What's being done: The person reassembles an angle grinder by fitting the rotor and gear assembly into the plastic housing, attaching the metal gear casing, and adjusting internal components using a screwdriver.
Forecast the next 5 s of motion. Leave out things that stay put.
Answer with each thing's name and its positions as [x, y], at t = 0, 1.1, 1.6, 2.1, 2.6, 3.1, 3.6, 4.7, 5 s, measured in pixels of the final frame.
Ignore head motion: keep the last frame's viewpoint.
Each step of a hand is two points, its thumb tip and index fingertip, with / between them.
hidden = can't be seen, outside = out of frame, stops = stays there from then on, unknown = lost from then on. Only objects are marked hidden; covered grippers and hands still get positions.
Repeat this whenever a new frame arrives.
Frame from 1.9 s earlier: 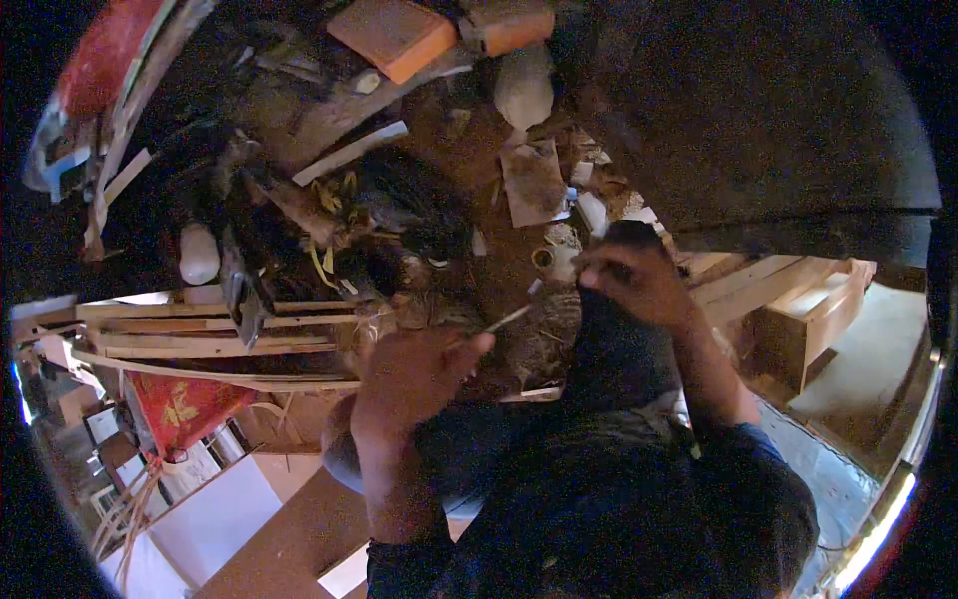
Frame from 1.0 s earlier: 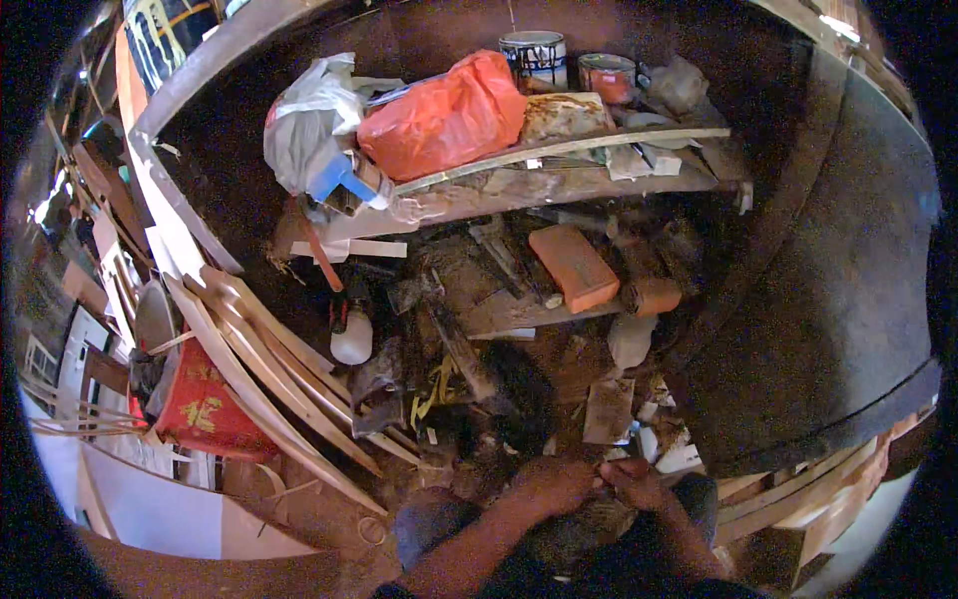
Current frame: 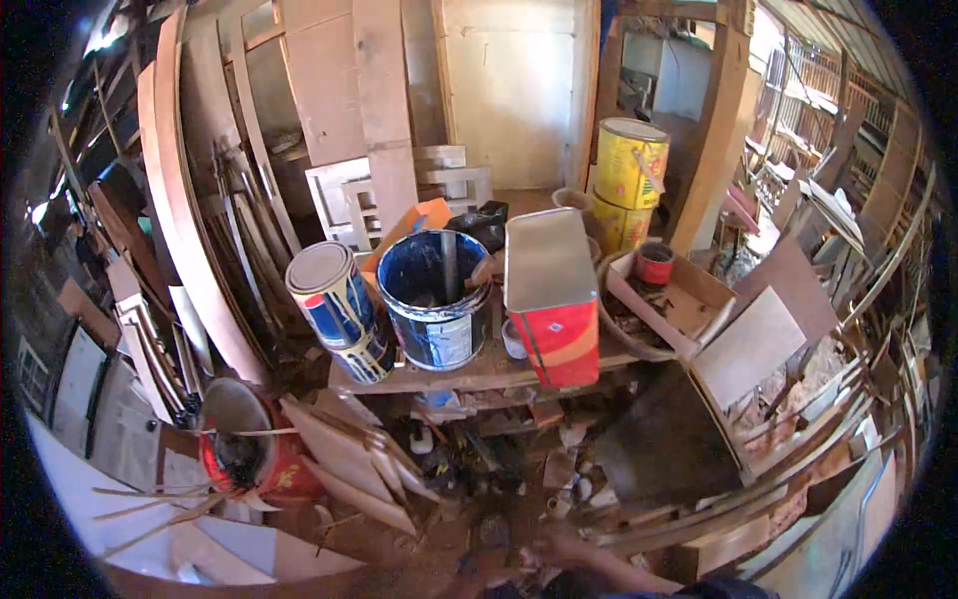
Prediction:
left hand: [528, 553]/[526, 546] [544, 461]/[542, 465] [538, 457]/[540, 472] [538, 459]/[538, 472] [551, 455]/[550, 468] [608, 483]/[600, 482] [654, 538]/[655, 533] unknown
right hand: [531, 559]/[534, 546] [542, 434]/[553, 433] [546, 448]/[555, 448] [559, 465]/[564, 463] [560, 460]/[564, 457] [628, 479]/[626, 478] [689, 544]/[687, 542] unknown

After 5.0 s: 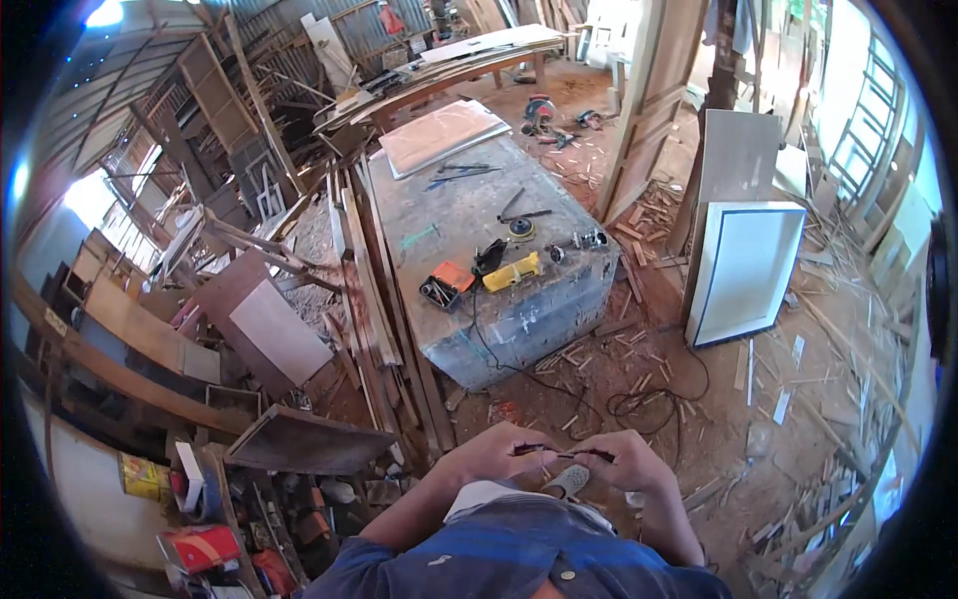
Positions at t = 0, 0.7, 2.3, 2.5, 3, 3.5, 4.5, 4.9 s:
green-handled screwdriver: [536, 449] [578, 381] [551, 376] [547, 371] [534, 346] [563, 293] [488, 273] [471, 268]
red-handled screwdriver: [584, 454] [608, 361] [568, 350] hidden hidden hidden [641, 249] [577, 226]
left hand: [551, 458]/[552, 451] [558, 382]/[569, 382] [540, 385]/[554, 372] [539, 388]/[556, 358] [531, 352]/[542, 330] [568, 293]/[572, 282] [535, 259]/[527, 249] [478, 278]/[472, 277]
right hand: [580, 464]/[576, 453] [596, 369]/[594, 367] [551, 374]/[557, 372] [541, 373]/[548, 369] [530, 342]/[538, 339] [547, 330]/[552, 319] [640, 274]/[642, 276] [585, 245]/[592, 245]

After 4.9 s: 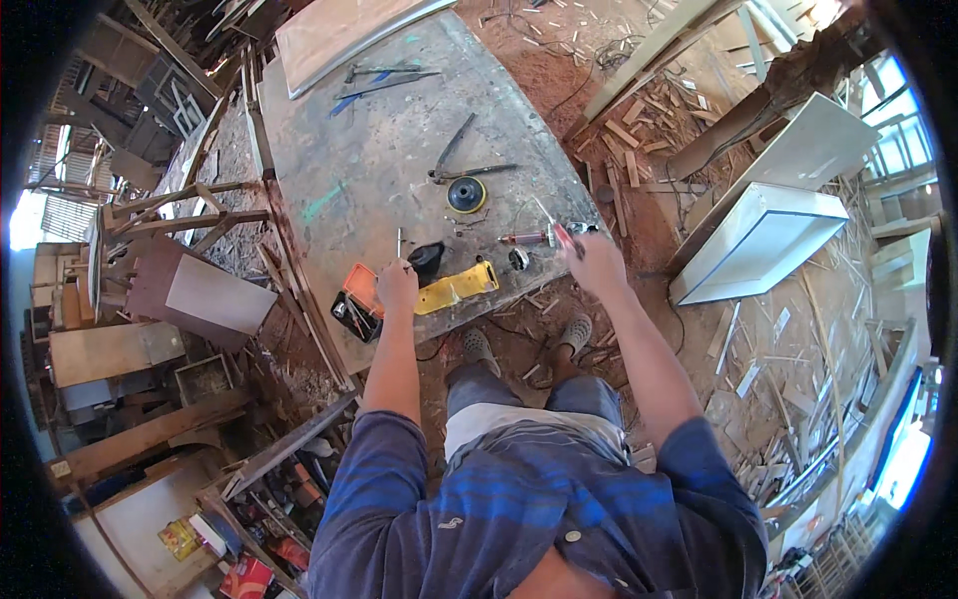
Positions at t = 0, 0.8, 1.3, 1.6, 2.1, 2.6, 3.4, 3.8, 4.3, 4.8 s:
red-handled screwdriver: [558, 229] [534, 206] stops
dark cloth rag: [427, 261] [431, 340] [455, 293] [482, 352] [483, 416] [497, 432] [486, 435] [492, 463] stops
round metal gear assembly: [518, 259] [521, 259] [495, 274] [478, 315] [443, 397] [440, 450] [445, 470] [444, 496] stops
left hand: [411, 270]/[403, 267] [409, 346]/[407, 348] [443, 318]/[441, 316] [466, 346]/[451, 294] [468, 402]/[455, 319] [488, 428]/[471, 339] [501, 447]/[483, 373] [490, 470]/[494, 395] [492, 471]/[495, 396] [499, 475]/[498, 386]
right hand: [567, 256]/[577, 252] [535, 266]/[524, 249] [500, 297]/[504, 254] [487, 340]/[488, 275] [476, 420]/[445, 334] [492, 464]/[458, 369] [503, 444]/[490, 421] [506, 495]/[457, 461] [502, 494]/[465, 452] [502, 503]/[498, 454]

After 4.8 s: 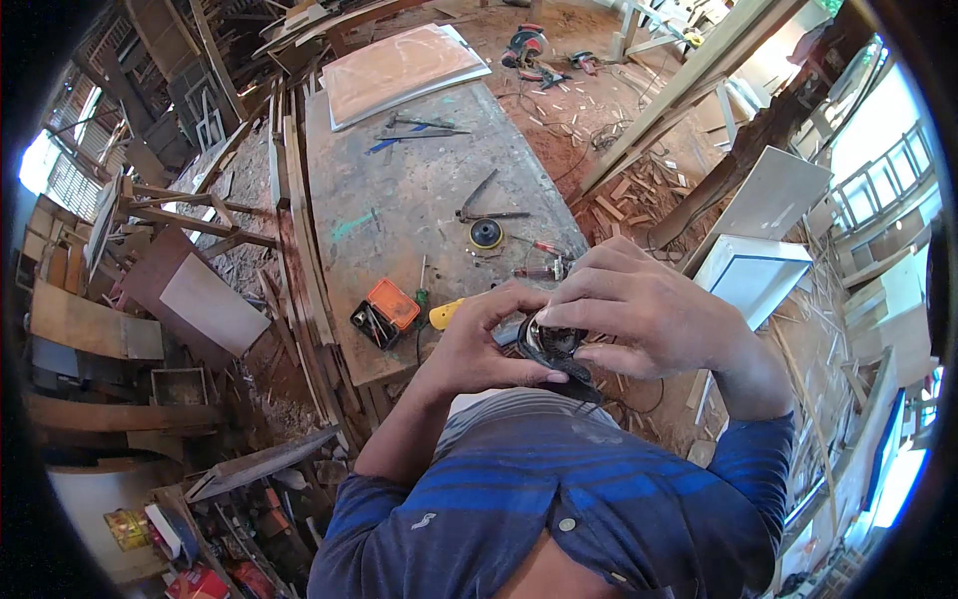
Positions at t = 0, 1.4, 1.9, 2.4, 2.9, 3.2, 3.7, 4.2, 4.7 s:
dark cloth rag: [554, 370] [480, 270] [542, 307] [505, 322] [503, 328] [501, 327] [519, 312] [521, 298] [515, 298]
round metal gear assembly: [552, 335] [610, 279] [554, 279] [519, 290] [513, 292] [506, 290] [517, 281] [534, 268] [522, 276]
left hand: [556, 382]/[558, 297] [465, 298]/[443, 259] [547, 326]/[526, 269] [497, 317]/[521, 264] [495, 311]/[514, 269] [493, 315]/[501, 258] [523, 320]/[491, 263] [531, 322]/[501, 268] [517, 310]/[505, 262]
right hand: [577, 369]/[575, 317] [627, 315]/[616, 254] [573, 316]/[575, 257] [653, 274]/[666, 243] [569, 291]/[572, 269] [552, 312]/[557, 278] [549, 320]/[571, 269] [560, 317]/[558, 298] [551, 332]/[548, 315]

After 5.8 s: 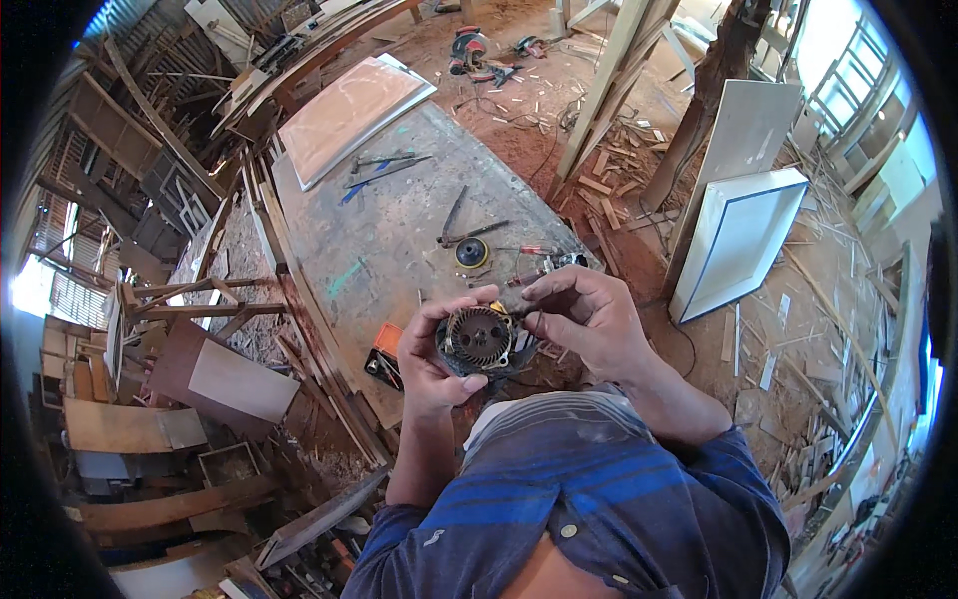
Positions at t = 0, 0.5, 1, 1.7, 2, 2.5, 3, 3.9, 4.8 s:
dark cloth rag: [513, 338] [518, 375] [465, 348] [460, 345] [465, 341] [413, 336] [364, 385] [407, 390] [417, 376]
round metal gear assembly: [477, 337] [508, 341] [453, 311] [480, 321] [487, 316] [442, 319] [375, 360] [413, 369] [436, 355]
left hand: [482, 380]/[463, 298] [501, 384]/[496, 306] [460, 347]/[433, 270] [498, 363]/[467, 282] [502, 359]/[471, 283] [460, 353]/[420, 292] [393, 383]/[341, 341] [442, 401]/[383, 336] [454, 387]/[403, 330]
right hand: [533, 325]/[524, 298] [524, 299]/[522, 284] [550, 344]/[539, 330] [521, 320]/[507, 305] [518, 329]/[501, 316] [551, 224]/[571, 228] [499, 303]/[503, 293] [446, 385]/[402, 355] [455, 357]/[436, 295]

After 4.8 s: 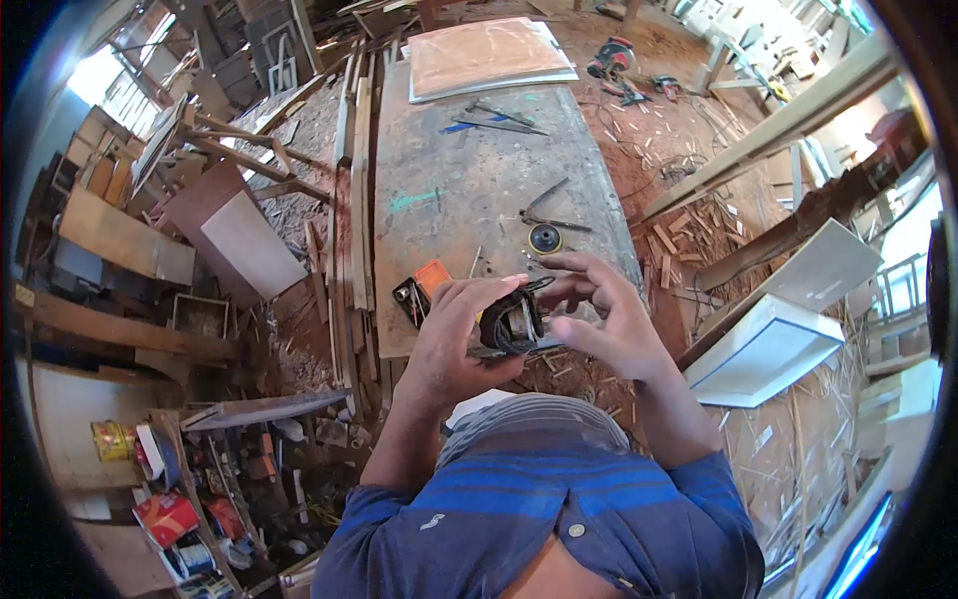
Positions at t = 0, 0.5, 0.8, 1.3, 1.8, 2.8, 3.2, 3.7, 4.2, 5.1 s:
dark cloth rag: [495, 328] [507, 331] [505, 329] [509, 330] [478, 322] [519, 324] [523, 326] [499, 322] [511, 368] [531, 347]
round metal gear assembly: [525, 317] [537, 318] [535, 321] [539, 323] [516, 312] [519, 283] [525, 290] [527, 310] [511, 322] [561, 339]
left hand: [518, 354]/[514, 278] [527, 356]/[517, 281] [526, 354]/[517, 280] [530, 358]/[524, 283] [521, 352]/[490, 271] [492, 306]/[521, 250] [516, 321]/[512, 269] [520, 354]/[507, 273] [485, 358]/[507, 280] [551, 386]/[540, 284]
right hand: [553, 329]/[550, 262] [551, 343]/[561, 249] [552, 348]/[560, 258] [554, 358]/[561, 269] [601, 308]/[606, 281] [616, 311]/[619, 308] [643, 291]/[648, 293] [639, 318]/[650, 312] [633, 344]/[647, 335] [576, 392]/[573, 307]

